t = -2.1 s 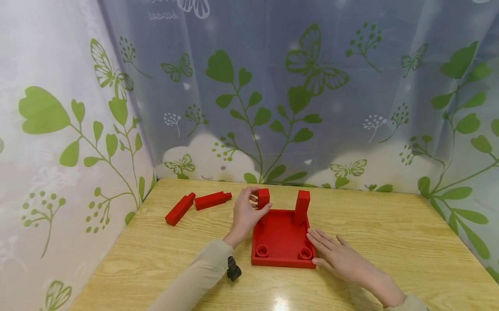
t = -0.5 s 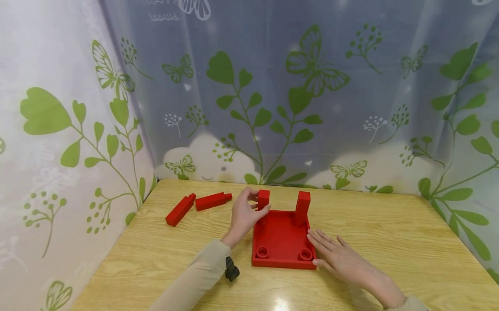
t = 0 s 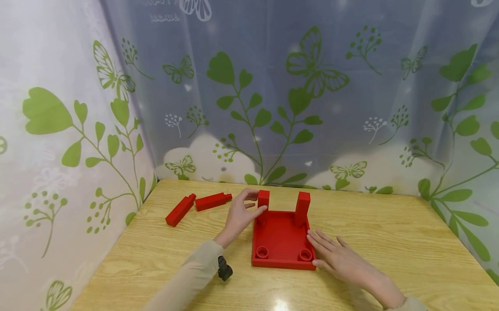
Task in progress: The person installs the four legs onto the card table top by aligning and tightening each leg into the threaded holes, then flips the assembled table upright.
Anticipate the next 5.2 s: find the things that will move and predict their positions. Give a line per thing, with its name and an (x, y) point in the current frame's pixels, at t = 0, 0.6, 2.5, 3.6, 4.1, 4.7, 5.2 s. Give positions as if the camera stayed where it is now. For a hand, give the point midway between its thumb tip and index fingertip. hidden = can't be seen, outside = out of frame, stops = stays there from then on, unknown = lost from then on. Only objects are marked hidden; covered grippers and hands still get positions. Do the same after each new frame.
red square table leg: (213, 201) (213, 201) (214, 191) (237, 200) (273, 213) (306, 233) (308, 240)
left hand: (263, 197) (230, 193) (211, 191) (236, 185) (274, 199) (304, 215) (308, 223)

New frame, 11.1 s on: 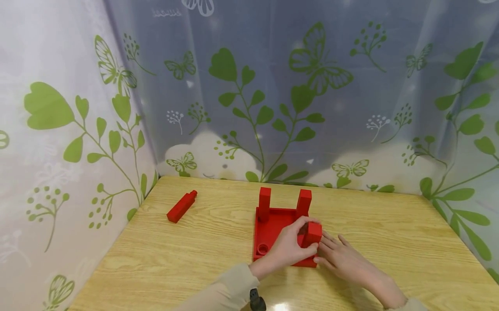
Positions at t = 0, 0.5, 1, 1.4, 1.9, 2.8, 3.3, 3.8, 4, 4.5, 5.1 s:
left hand: (315, 228) (315, 228) (315, 227) (314, 229) (315, 230) (311, 230) (314, 229) (313, 228) (308, 225) (280, 216) (238, 198)

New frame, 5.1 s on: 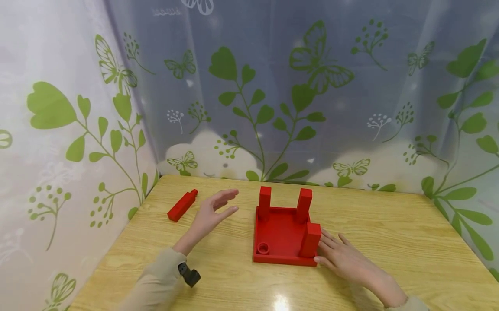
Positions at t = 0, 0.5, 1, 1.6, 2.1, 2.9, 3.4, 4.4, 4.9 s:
red square table leg: (182, 205) (182, 205) (182, 206) (182, 204) (182, 194) (183, 194) (201, 192) (239, 206) (255, 220)
left hand: (239, 198) (200, 188) (184, 202) (180, 205) (180, 195) (185, 181) (201, 180) (239, 192) (256, 205)

